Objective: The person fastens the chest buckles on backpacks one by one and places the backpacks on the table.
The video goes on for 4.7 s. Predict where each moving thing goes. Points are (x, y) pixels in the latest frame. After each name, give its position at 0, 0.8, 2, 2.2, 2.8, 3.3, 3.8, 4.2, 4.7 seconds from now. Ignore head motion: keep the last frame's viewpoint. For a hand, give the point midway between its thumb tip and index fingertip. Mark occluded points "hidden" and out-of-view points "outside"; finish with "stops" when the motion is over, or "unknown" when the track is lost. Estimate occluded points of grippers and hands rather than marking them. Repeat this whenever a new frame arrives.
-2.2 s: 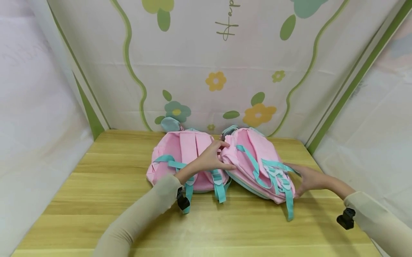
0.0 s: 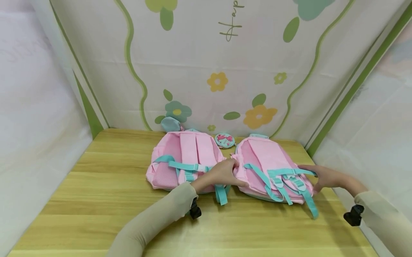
left hand: (243, 178) (243, 175) (267, 164) (276, 164) (289, 170) stops

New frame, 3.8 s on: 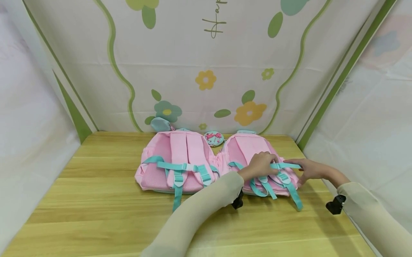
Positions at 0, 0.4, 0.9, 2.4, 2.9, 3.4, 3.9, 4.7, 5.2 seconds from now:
left hand: (280, 170) (281, 171) (281, 168) (255, 168) (251, 169) stops
right hand: (291, 175) (291, 175) (292, 176) (293, 175) (285, 166) (275, 171) (272, 173) stops

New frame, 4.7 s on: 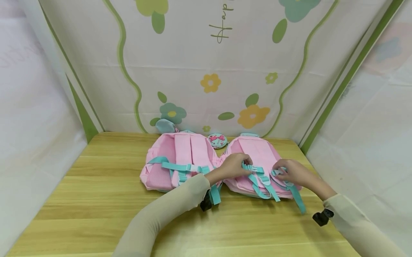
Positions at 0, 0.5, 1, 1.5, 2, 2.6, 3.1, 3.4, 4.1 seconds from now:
left hand: (253, 170) (253, 170) (253, 169) (252, 168) (254, 167) (255, 165) stops
right hand: (276, 175) (274, 175) (271, 175) (268, 176) (270, 176) (272, 167) (271, 163) (270, 163) (268, 165)

